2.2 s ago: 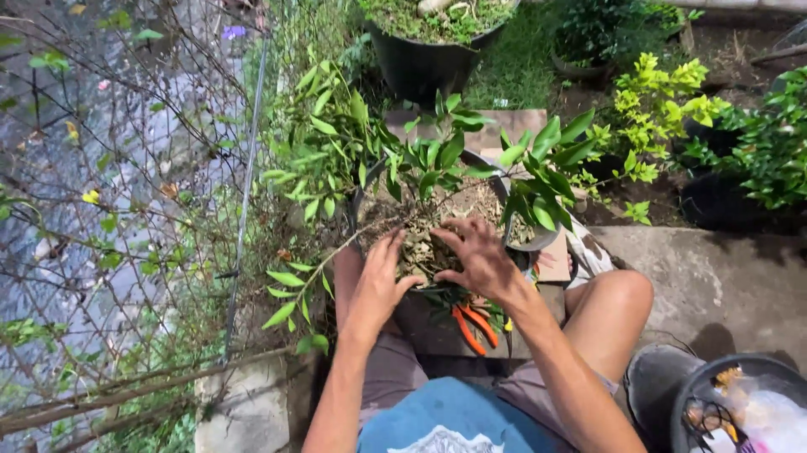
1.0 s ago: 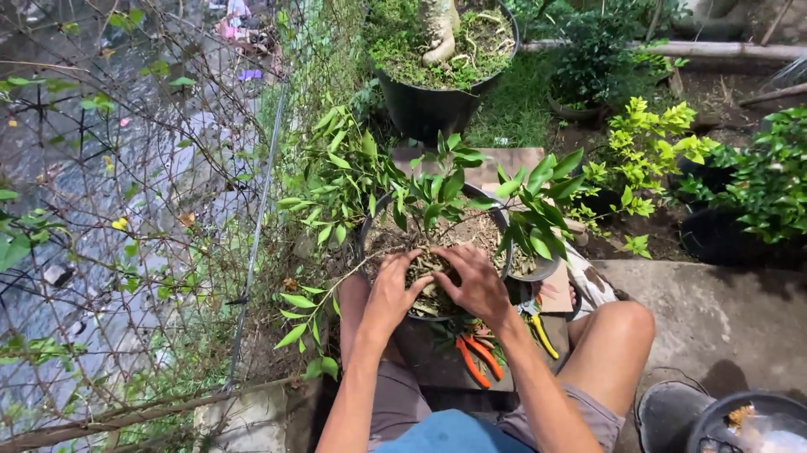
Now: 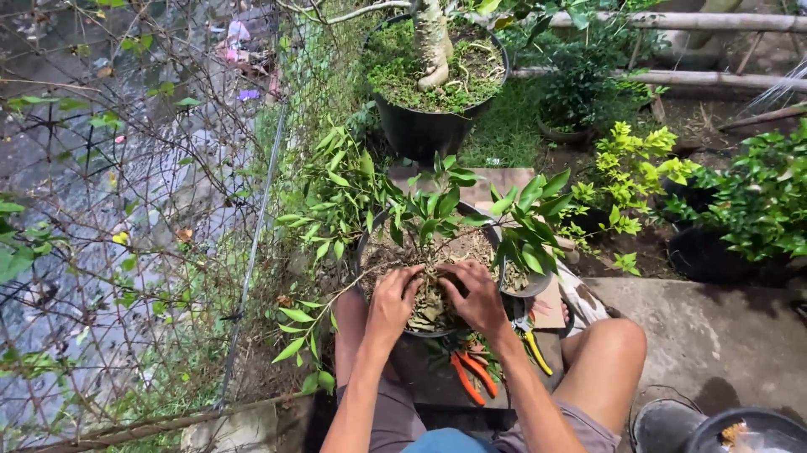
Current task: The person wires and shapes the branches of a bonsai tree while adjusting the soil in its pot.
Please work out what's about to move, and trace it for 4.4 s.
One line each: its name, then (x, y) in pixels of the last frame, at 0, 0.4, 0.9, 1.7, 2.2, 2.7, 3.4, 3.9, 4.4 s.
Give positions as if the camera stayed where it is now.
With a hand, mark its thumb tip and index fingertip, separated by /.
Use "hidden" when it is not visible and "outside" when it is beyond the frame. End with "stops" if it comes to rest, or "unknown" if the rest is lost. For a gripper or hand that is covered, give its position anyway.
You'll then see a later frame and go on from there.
pile of dry leaf mulch: (429, 294) (428, 295) (423, 292) (424, 295) (434, 296) (434, 294) (447, 289) (447, 289) (430, 291)
left hand: (421, 282)/(422, 267) (419, 274)/(421, 267) (416, 271)/(415, 268) (417, 273)/(406, 273) (433, 285)/(416, 273) (424, 280)/(421, 275) (424, 279)/(421, 275) (421, 274)/(418, 273) (415, 272)/(415, 264)
right hand: (439, 279)/(438, 264) (436, 277)/(437, 261) (424, 294)/(423, 282) (431, 279)/(434, 274) (445, 269)/(438, 261) (443, 270)/(442, 264) (507, 269)/(516, 272) (513, 270)/(515, 266) (441, 281)/(442, 258)

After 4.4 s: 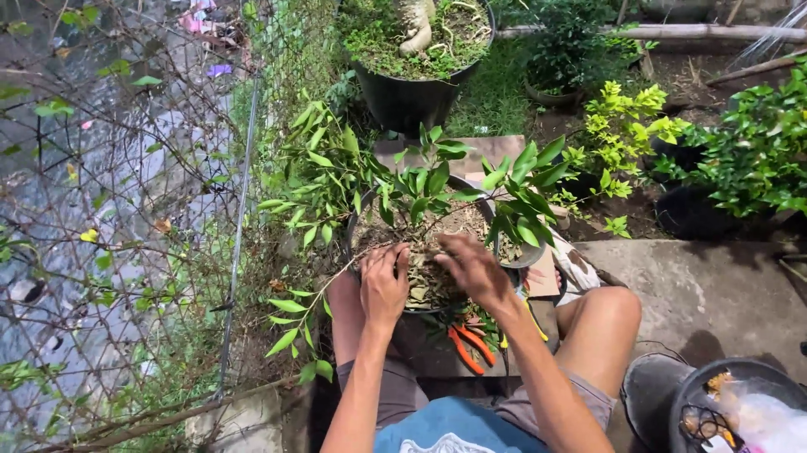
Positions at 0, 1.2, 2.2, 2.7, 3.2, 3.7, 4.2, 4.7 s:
left hand: (408, 255)/(407, 246) (417, 305)/(400, 254) (407, 273)/(395, 249) (427, 274)/(415, 257) (432, 267)/(415, 240) (425, 261)/(422, 242) (419, 259)/(415, 241) (411, 267)/(420, 242)
right hand: (435, 263)/(434, 239) (417, 263)/(420, 241) (436, 240)/(434, 228) (433, 251)/(427, 241) (430, 248)/(427, 237) (434, 253)/(435, 233) (433, 263)/(425, 243) (430, 256)/(429, 241)

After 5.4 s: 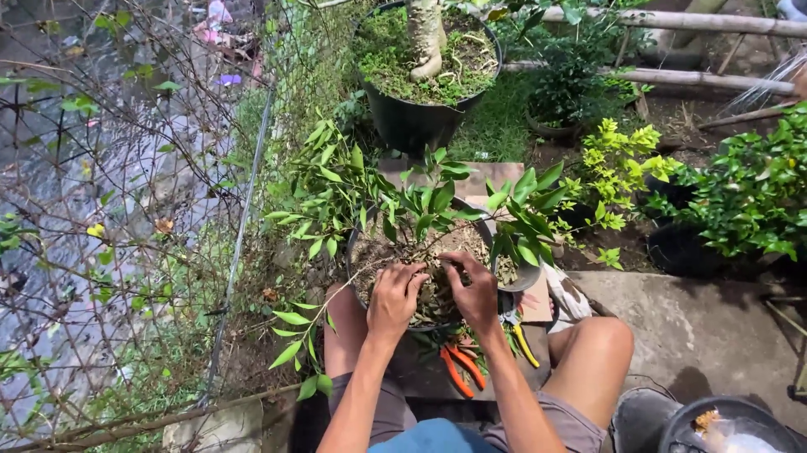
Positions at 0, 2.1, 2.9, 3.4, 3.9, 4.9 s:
left hand: (425, 278)/(423, 266) (433, 272)/(424, 271) (417, 269)/(421, 265) (414, 270)/(420, 260) (425, 312)/(410, 268) (425, 296)/(410, 265)
right hand: (442, 266)/(439, 255) (481, 232)/(480, 230) (436, 282)/(426, 255) (439, 306)/(443, 264) (444, 292)/(444, 249) (431, 286)/(433, 255)

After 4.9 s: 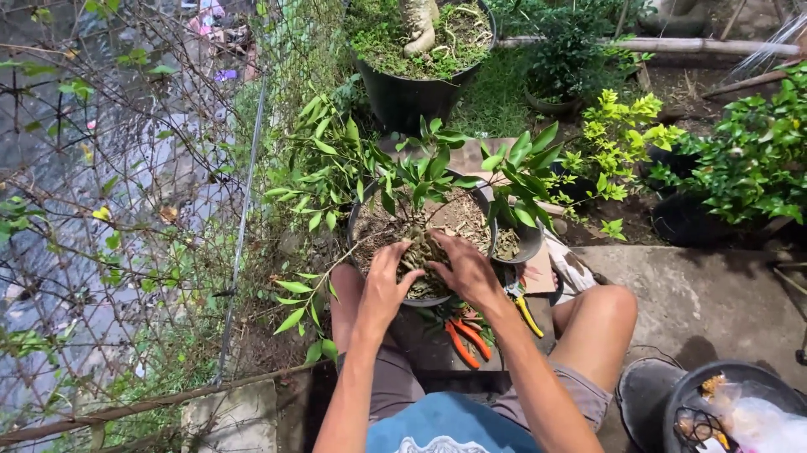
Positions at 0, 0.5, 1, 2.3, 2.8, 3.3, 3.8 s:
left hand: (423, 272)/(407, 243) (407, 257)/(405, 244) (415, 260)/(407, 241) (405, 255)/(398, 243) (408, 259)/(406, 249) (423, 266)/(407, 244) (416, 264)/(404, 242)
right hand: (430, 264)/(430, 233) (447, 250)/(434, 231) (434, 251)/(431, 236) (431, 249)/(431, 243) (420, 256)/(416, 243) (437, 251)/(436, 248) (429, 256)/(426, 249)

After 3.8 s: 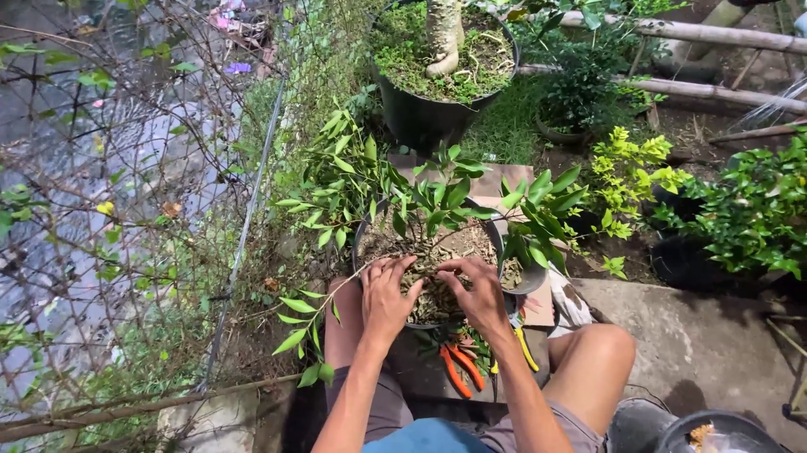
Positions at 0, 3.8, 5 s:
pile of dry leaf mulch: (431, 289) (415, 285) (432, 275)
left hand: (424, 281)/(414, 257) (399, 249)/(396, 246) (419, 297)/(420, 257)
right hand: (441, 275)/(438, 268) (439, 285)/(441, 260) (446, 296)/(443, 254)

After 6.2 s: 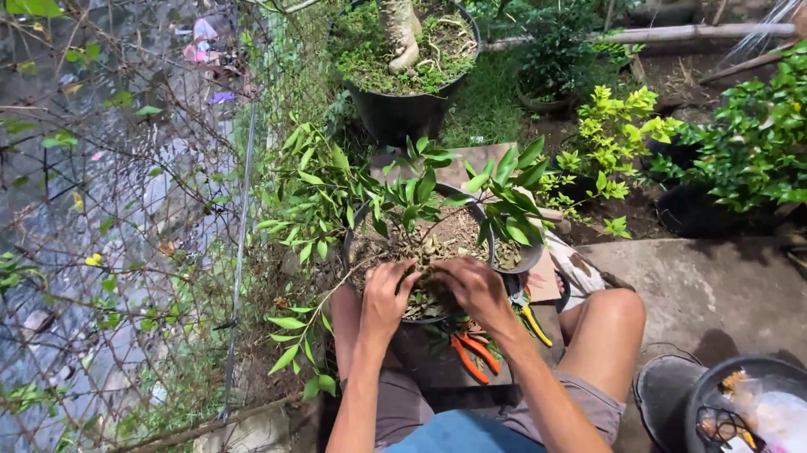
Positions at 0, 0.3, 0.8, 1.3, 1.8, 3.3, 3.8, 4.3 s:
left hand: (420, 277)/(416, 258) (404, 265)/(403, 259) (409, 266)/(408, 259) (404, 271)/(409, 263) (409, 269)/(410, 267) (413, 266)/(410, 264) (405, 265)/(405, 257) (435, 296)/(409, 258)
right hand: (440, 276)/(434, 266) (435, 270)/(432, 255) (421, 277)/(419, 268) (427, 279)/(428, 270) (439, 265)/(438, 262) (477, 246)/(484, 244) (461, 251)/(448, 245) (445, 281)/(442, 260)

